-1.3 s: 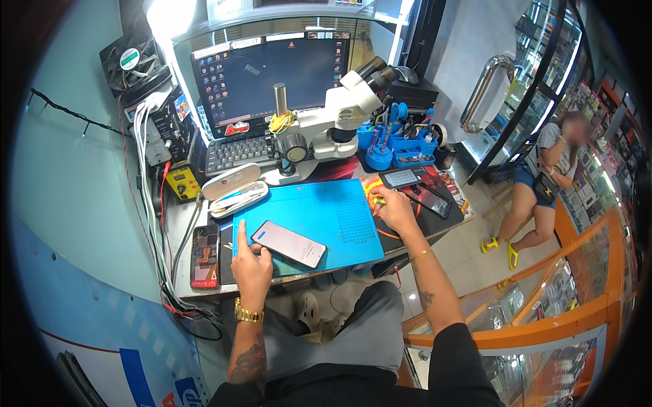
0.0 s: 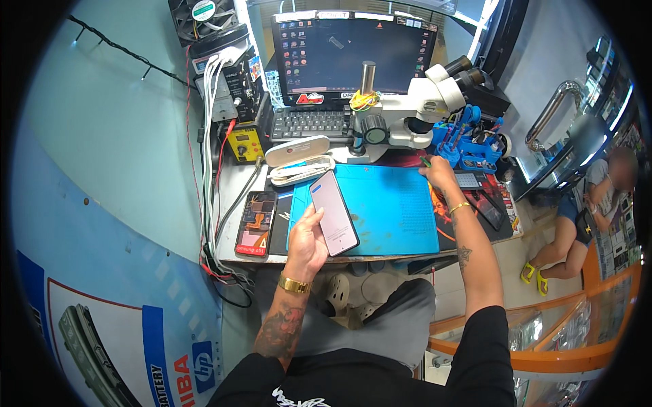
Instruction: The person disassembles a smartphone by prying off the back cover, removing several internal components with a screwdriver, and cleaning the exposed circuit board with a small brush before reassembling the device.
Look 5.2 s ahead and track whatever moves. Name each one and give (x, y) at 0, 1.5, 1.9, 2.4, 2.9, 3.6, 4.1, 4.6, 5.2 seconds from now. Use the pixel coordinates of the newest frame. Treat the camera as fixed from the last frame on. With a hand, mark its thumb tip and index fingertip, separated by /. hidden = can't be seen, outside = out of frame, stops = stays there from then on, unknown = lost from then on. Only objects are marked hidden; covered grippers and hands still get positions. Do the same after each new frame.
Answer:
black smartphone with exposed back: (334, 213) (327, 231) (325, 232) (332, 237) (328, 231) (327, 233) (330, 239) stops
green and yellow precision tool: (426, 163) (399, 261) (401, 278) (401, 255) (423, 243) (420, 257) (405, 274) (403, 277) (394, 286)
left hand: (321, 207)/(327, 193) (330, 218)/(321, 212) (329, 225)/(314, 211) (340, 231)/(327, 215) (333, 221)/(323, 213) (331, 227)/(318, 213) (331, 234)/(321, 213) (334, 235)/(317, 215) (347, 234)/(325, 219)
right hand: (421, 170)/(425, 161) (381, 257)/(372, 251) (375, 271)/(369, 265) (383, 259)/(371, 258) (409, 247)/(432, 208) (406, 262)/(396, 257) (382, 274)/(384, 265) (376, 275)/(380, 266) (376, 276)/(379, 268)

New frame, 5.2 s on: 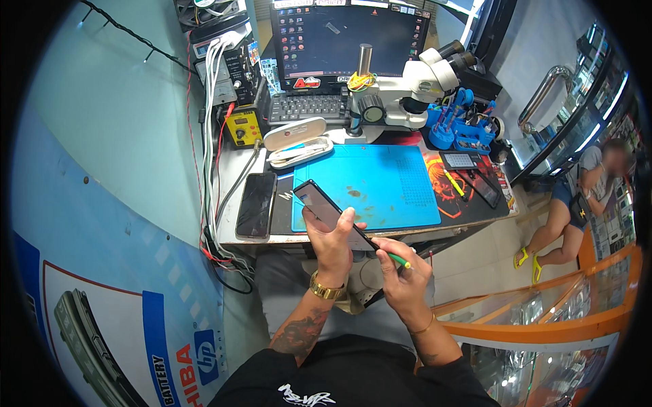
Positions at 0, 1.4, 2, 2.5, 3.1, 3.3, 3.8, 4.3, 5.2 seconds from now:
black smartphone with exposed back: (334, 216) (340, 220) (335, 222) (343, 222) (339, 222) (345, 222) (349, 209) (344, 208) (339, 202)
green and yellow precision tool: (398, 259) (404, 243) (397, 253) (408, 236) (403, 246) (408, 232) (408, 218) (413, 229) (377, 248)
left hand: (349, 210)/(327, 197) (345, 211)/(336, 201) (347, 214)/(334, 209) (356, 213)/(342, 209) (355, 217)/(336, 203) (360, 216)/(344, 200) (365, 201)/(348, 190) (361, 198)/(339, 192) (359, 192)/(328, 196)
right hand: (380, 250)/(383, 242) (385, 242)/(384, 241) (378, 253)/(379, 247) (393, 237)/(388, 237) (384, 249)/(383, 246) (395, 233)/(386, 237) (401, 218)/(392, 220) (397, 227)/(391, 224) (373, 239)/(373, 227)

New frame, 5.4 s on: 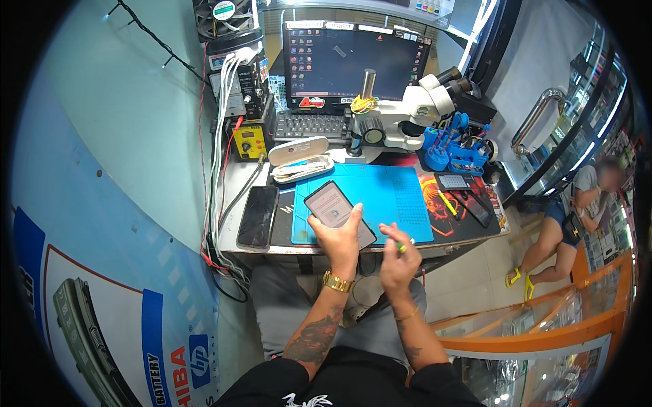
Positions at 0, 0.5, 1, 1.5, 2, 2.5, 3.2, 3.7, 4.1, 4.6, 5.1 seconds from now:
black smartphone with exposed back: (340, 216) (347, 207) (351, 198) (350, 197) (342, 193) (336, 199) (334, 214) (338, 216) (341, 215) (354, 222) (360, 210)
green and yellow precision tool: (399, 246) (389, 218) (388, 209) (388, 207) (402, 200) (392, 172) (381, 262) (383, 259) (383, 259) (388, 236) (399, 224)
SIM card tray: hidden hidden hidden hidden (381, 211) (383, 185) stops
left hand: (359, 206)/(328, 208) (366, 201)/(337, 197) (370, 194)/(336, 187) (369, 195)/(335, 187) (361, 190)/(326, 183) (344, 180)/(341, 178) (341, 200)/(333, 187) (352, 206)/(340, 192) (358, 207)/(344, 191) (369, 211)/(358, 196) (383, 221)/(353, 175)
right hand: (387, 239)/(386, 229) (373, 228)/(373, 220) (376, 221)/(374, 217) (373, 220)/(371, 218) (385, 211)/(383, 209) (385, 183)/(387, 179) (360, 250)/(361, 242) (363, 250)/(364, 247) (365, 249)/(367, 241) (372, 225)/(375, 204) (380, 213)/(383, 183)

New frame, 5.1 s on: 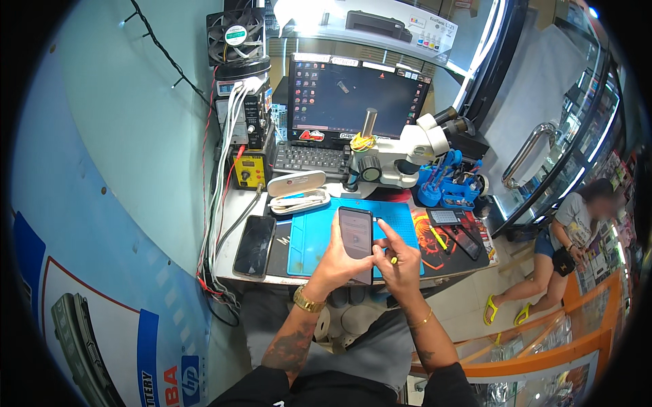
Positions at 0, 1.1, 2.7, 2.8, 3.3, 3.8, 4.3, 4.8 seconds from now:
black smartphone with exposed back: (357, 245) (357, 248) (370, 250) (372, 253) (367, 238) (360, 233) (362, 240) (323, 249)
green and yellow precision tool: (393, 259) (398, 267) (394, 236) (397, 230) (404, 219) (398, 226) (385, 227) (393, 202)
left hand: (378, 257)/(351, 211) (365, 247)/(347, 215) (389, 259)/(355, 213) (389, 261)/(355, 216) (383, 254)/(352, 201) (370, 255)/(357, 199) (369, 262)/(360, 207) (319, 255)/(332, 209)
right hand: (375, 248)/(380, 221) (375, 265)/(374, 243) (389, 239)/(383, 209) (389, 230)/(383, 213) (391, 214)/(384, 207) (387, 226)/(381, 217) (380, 236)/(368, 210) (373, 204)/(365, 195)

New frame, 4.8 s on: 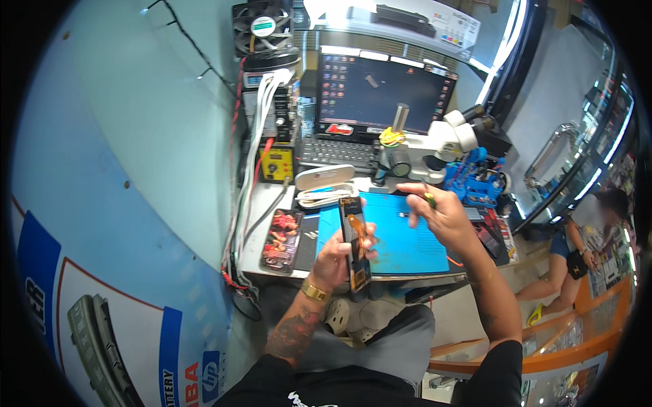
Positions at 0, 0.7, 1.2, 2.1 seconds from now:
black smartphone with exposed back: (354, 244) (342, 286) (341, 287) (359, 301)
green and yellow precision tool: (430, 198) (434, 237) (430, 235) (436, 244)
left hand: (352, 249)/(363, 204) (315, 267)/(372, 259) (315, 267)/(368, 261) (363, 294)/(352, 265)
right hand: (407, 200)/(398, 190) (426, 239)/(424, 229) (429, 240)/(430, 230) (393, 325)/(391, 305)

